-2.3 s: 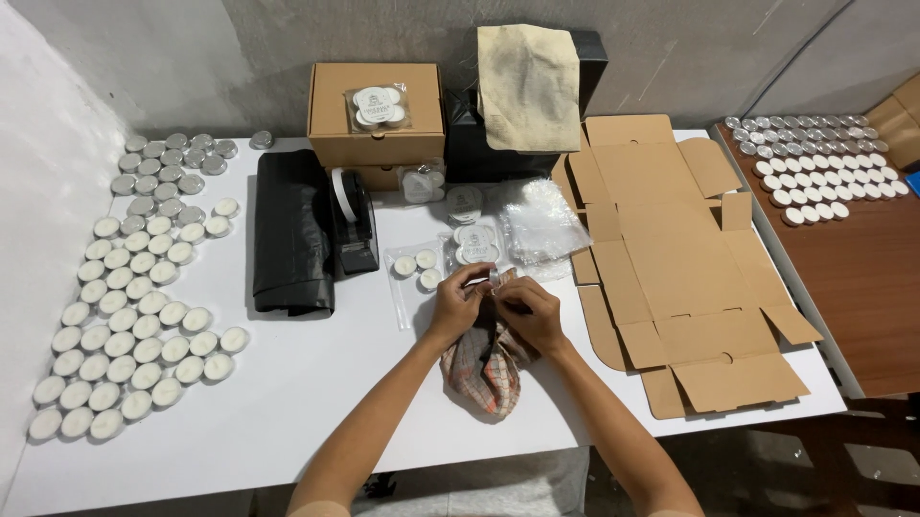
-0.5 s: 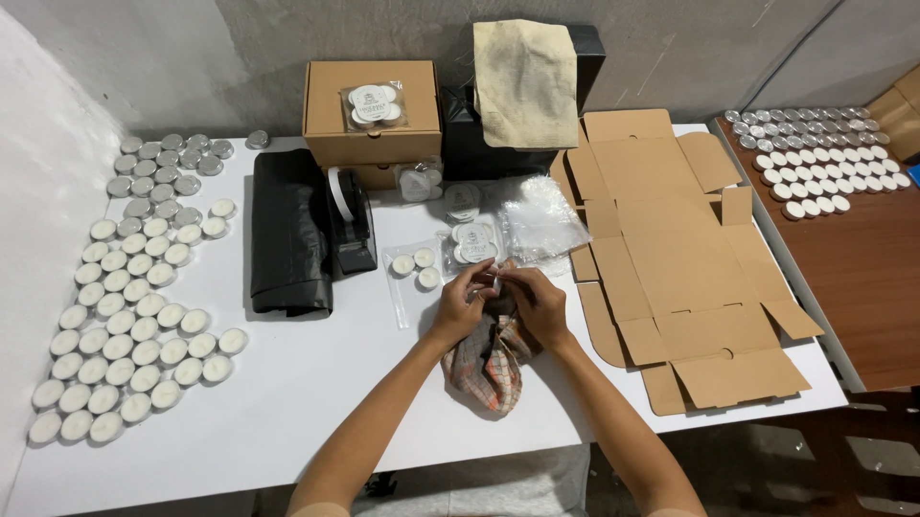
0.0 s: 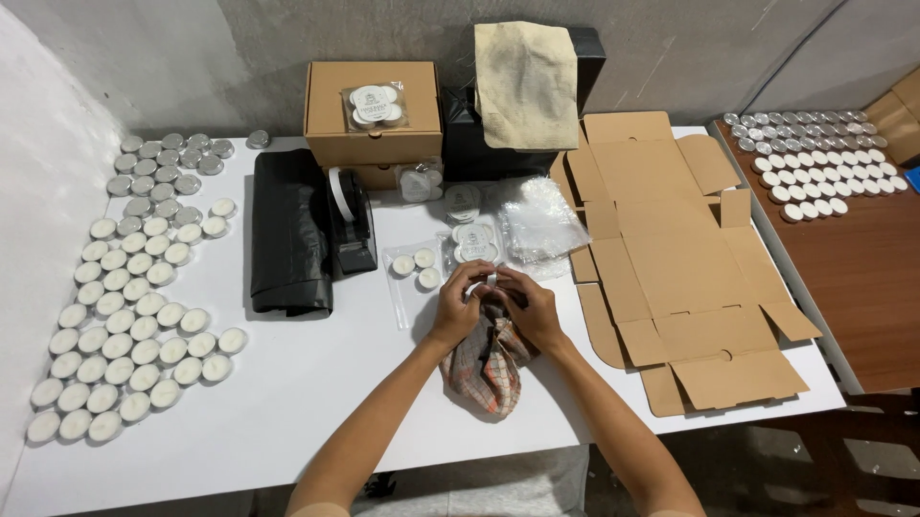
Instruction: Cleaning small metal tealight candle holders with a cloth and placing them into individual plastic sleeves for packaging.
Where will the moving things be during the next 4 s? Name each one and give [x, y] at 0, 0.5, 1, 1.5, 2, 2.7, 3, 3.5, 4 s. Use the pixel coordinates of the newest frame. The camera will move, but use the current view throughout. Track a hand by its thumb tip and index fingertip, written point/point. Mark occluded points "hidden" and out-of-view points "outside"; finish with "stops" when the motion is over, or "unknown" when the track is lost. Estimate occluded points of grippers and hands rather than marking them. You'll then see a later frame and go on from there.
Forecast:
plaid cloth: [484, 363] [484, 363] [484, 362] [485, 360] [486, 368] [481, 368] [477, 371] [491, 336] [491, 336]
tealight candle in metal cup: [492, 277] [495, 276] [492, 275] [497, 277] [480, 281] [480, 296] [475, 299] [416, 321] [421, 299]
left hand: [488, 281]/[492, 268] [490, 282]/[489, 264] [491, 281]/[488, 259] [497, 287]/[491, 257] [489, 284]/[478, 245] [413, 328]/[401, 314] [400, 312]/[397, 309] stops
right hand: [494, 288]/[496, 267] [503, 282]/[504, 280] [504, 282]/[496, 279] [509, 277]/[506, 273] [491, 291]/[487, 271] [484, 306]/[486, 274] [475, 307]/[478, 280] [419, 332]/[413, 319] [430, 315]/[427, 308]

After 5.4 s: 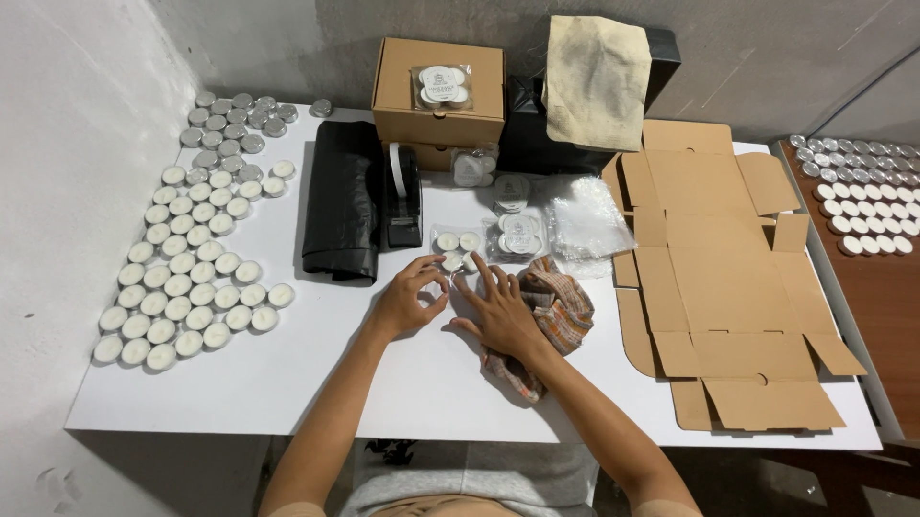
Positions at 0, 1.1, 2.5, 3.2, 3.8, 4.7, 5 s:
white printed label card: hidden hidden [465, 290] [464, 262] [457, 246] stops
right hand: [449, 323]/[455, 282] [495, 203]/[513, 191] [459, 311]/[465, 319] [465, 290]/[464, 283] [468, 280]/[462, 263] [455, 292]/[459, 272] [453, 293]/[460, 273]

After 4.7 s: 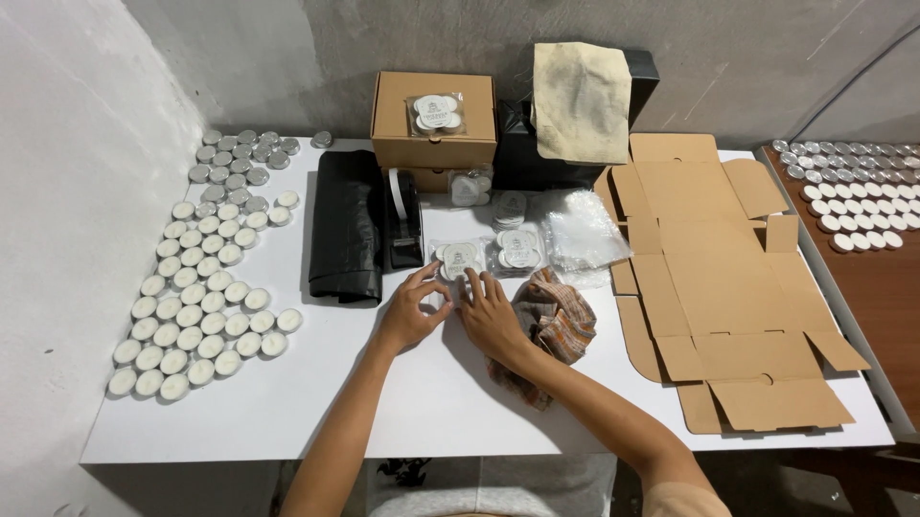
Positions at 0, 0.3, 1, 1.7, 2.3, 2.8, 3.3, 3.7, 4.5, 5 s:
plaid cloth: [551, 327] [551, 327] [551, 327] [586, 336] [597, 323] stops
clear plastic sleeve with tealights: [459, 264] [458, 265] [458, 265] [460, 271] [459, 268] [458, 270] [459, 273] [460, 274] [475, 285] [485, 303]
left hand: [451, 307]/[446, 301] [451, 306]/[447, 302] [451, 308]/[448, 294] [448, 310]/[452, 295] [426, 298]/[448, 295] [440, 298]/[436, 297] [440, 293]/[437, 293] [438, 296]/[436, 295] [450, 283]/[450, 287] [470, 274]/[469, 274]
right hand: [459, 309]/[462, 289] [458, 310]/[464, 290] [455, 315]/[460, 290] [558, 350]/[543, 319] [496, 296]/[483, 280] [487, 294]/[484, 293] [485, 297]/[482, 293] [480, 304]/[478, 299] [500, 286]/[495, 283] [512, 273]/[510, 266]

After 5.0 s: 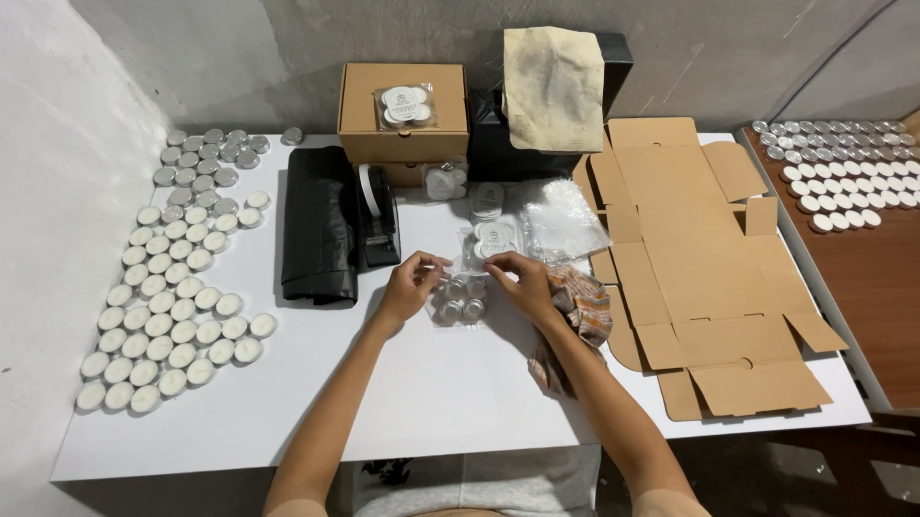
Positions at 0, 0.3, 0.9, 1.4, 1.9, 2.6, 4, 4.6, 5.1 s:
clear plastic sleeve with tealights: [461, 297] [458, 299] [448, 306] [451, 294] [447, 295] [432, 294] stops
strip of clear tape: hidden hidden hidden hidden hidden hidden [374, 239] [377, 270] [431, 259]
left hand: [444, 269]/[443, 268] [447, 286]/[443, 269] [437, 294]/[438, 291] [437, 300]/[440, 292] [411, 287]/[399, 297] [361, 258]/[346, 225] [367, 249]/[376, 235] [366, 246]/[374, 234] [392, 263]/[394, 258]
right hand: [488, 266]/[486, 259] [481, 278]/[478, 269] [469, 325]/[463, 290] [470, 308]/[470, 287] [468, 306]/[468, 282] [376, 220]/[394, 236] [376, 245]/[385, 260] [377, 277]/[385, 286] [466, 267]/[465, 239]

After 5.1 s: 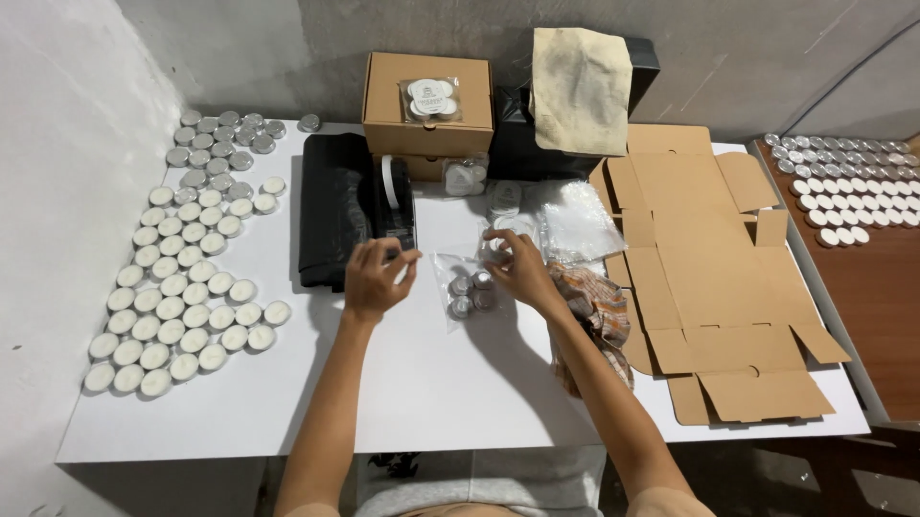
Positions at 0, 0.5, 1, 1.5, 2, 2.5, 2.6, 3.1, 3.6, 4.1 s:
labelled pack of tealights: [509, 236] [509, 236] [515, 234] [478, 242] [475, 232] [480, 228] [484, 228] [511, 237] stops
strip of clear tape: [451, 256] [474, 263] [482, 268] [478, 265] [496, 252] [522, 250] [524, 250] [536, 250] [527, 254] [517, 259]
left hand: [413, 258]/[415, 254] [462, 292]/[441, 267] [455, 281]/[451, 279] [458, 279]/[456, 278] [459, 241]/[453, 228] [488, 253]/[467, 214] [489, 255]/[474, 210] [503, 265]/[509, 212] [496, 254]/[484, 221] [496, 253]/[491, 222]
right hand: [486, 266]/[486, 237] [479, 312]/[502, 257] [496, 280]/[512, 247] [498, 268]/[499, 264] [524, 254]/[526, 253] [541, 251]/[540, 250] [545, 250]/[544, 250] [545, 250]/[546, 251] [539, 255]/[542, 254] [530, 258]/[531, 259]

